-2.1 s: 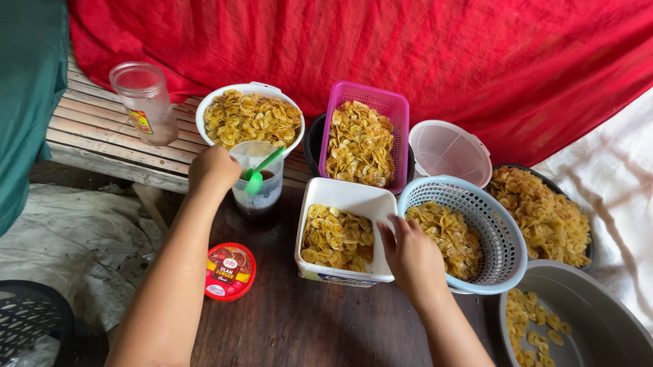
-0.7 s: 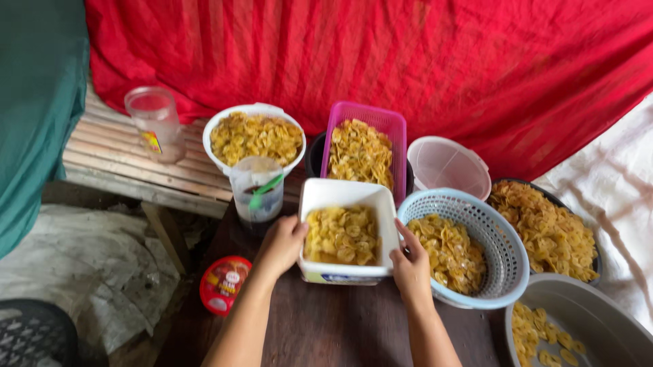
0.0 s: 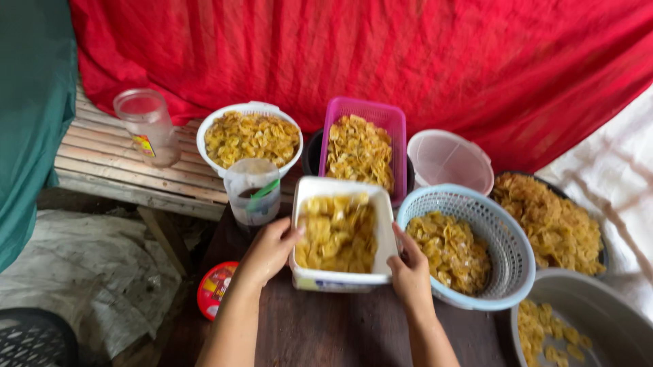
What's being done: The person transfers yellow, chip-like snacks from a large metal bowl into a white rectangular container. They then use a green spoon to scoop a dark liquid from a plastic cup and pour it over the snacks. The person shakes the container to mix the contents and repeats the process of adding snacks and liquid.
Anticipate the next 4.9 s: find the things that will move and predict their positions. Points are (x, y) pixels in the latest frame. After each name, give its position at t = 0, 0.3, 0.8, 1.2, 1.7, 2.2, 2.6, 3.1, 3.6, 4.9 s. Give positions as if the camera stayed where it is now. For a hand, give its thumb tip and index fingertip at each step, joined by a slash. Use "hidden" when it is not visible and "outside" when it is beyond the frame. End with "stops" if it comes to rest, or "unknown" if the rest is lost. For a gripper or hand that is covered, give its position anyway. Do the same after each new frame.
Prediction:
white rectangular plastic tub of chips: (342, 233) (347, 230) (347, 236) (345, 220) (347, 222) (344, 223) (347, 233) (345, 234) (344, 231) (346, 227)
left hand: (305, 228)/(309, 221) (306, 227)/(310, 224) (306, 229)/(309, 229) (303, 231)/(307, 228) (305, 233)/(307, 233) (301, 237)/(302, 235) (305, 235)/(306, 229) (302, 239)/(302, 235) stops

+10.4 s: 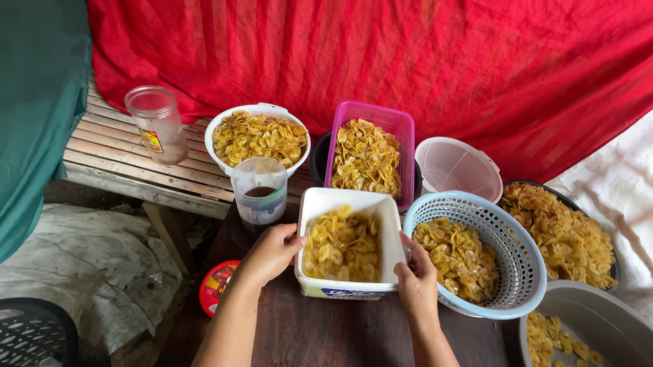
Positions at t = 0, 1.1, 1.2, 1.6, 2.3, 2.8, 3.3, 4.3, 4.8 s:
white rectangular plastic tub of chips: (349, 242) (355, 235) (361, 221) (350, 240) (351, 223) (357, 219) (359, 217) (354, 218) (351, 223)
left hand: (307, 235)/(312, 230) (308, 235)/(310, 227) (307, 234)/(311, 223) (308, 235)/(312, 228) (305, 231)/(307, 221) (307, 229)/(308, 222) (308, 228)/(313, 224) (303, 228)/(310, 219) (302, 223)/(307, 213)

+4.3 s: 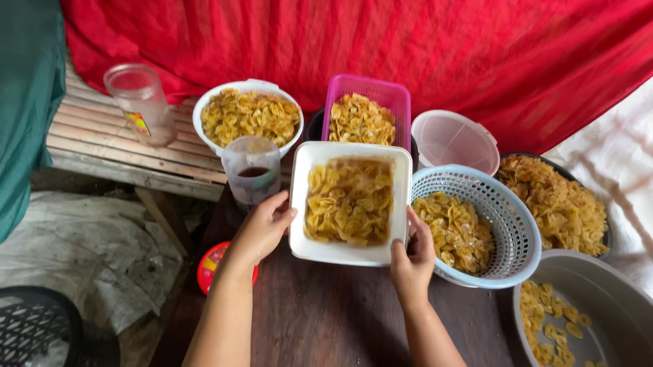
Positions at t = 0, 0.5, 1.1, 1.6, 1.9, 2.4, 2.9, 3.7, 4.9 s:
white rectangular plastic tub of chips: (350, 204) (347, 210) (347, 209) (351, 204) (345, 218) (345, 210) (349, 204) (343, 215) (353, 200)

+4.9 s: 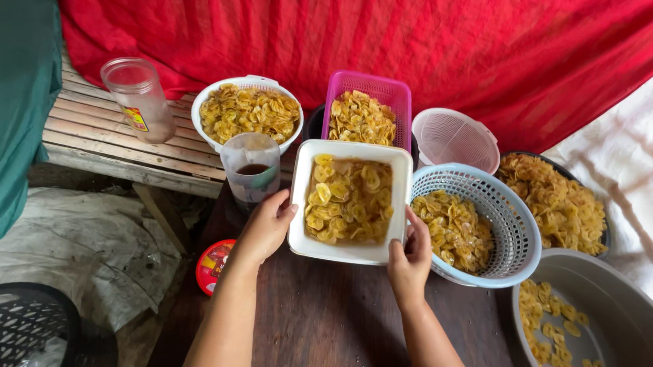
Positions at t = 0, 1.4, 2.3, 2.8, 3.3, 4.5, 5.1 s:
white rectangular plastic tub of chips: (350, 202) (344, 225) (349, 207) (348, 211) (344, 213) (342, 220) (347, 217)

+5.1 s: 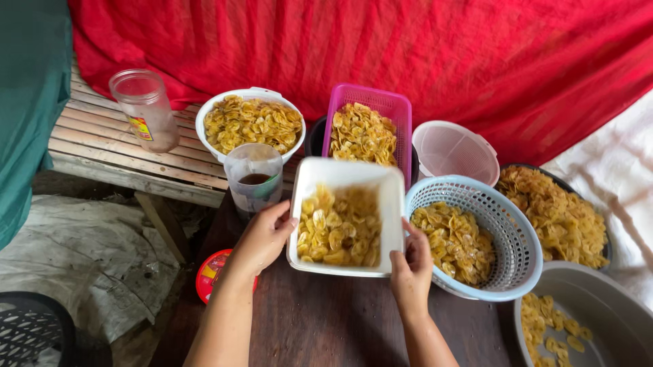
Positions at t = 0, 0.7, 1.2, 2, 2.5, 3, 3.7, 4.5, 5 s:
white rectangular plastic tub of chips: (347, 217) (342, 215) (340, 220) (341, 222) (340, 222) (340, 218) (344, 204) (341, 209) (463, 154)
left hand: (298, 217)/(298, 207) (299, 219)/(303, 216) (297, 219)/(300, 209) (297, 219)/(301, 211) (297, 220)/(298, 215) (296, 220)/(298, 212) (293, 220)/(294, 216) (290, 221)/(293, 216) (378, 193)/(360, 166)
right hand: (393, 248)/(401, 217) (392, 249)/(397, 219) (391, 249)/(397, 218) (392, 247)/(398, 215) (390, 248)/(397, 217) (390, 250)/(397, 219) (390, 248)/(398, 218) (386, 240)/(400, 212) (523, 175)/(536, 131)

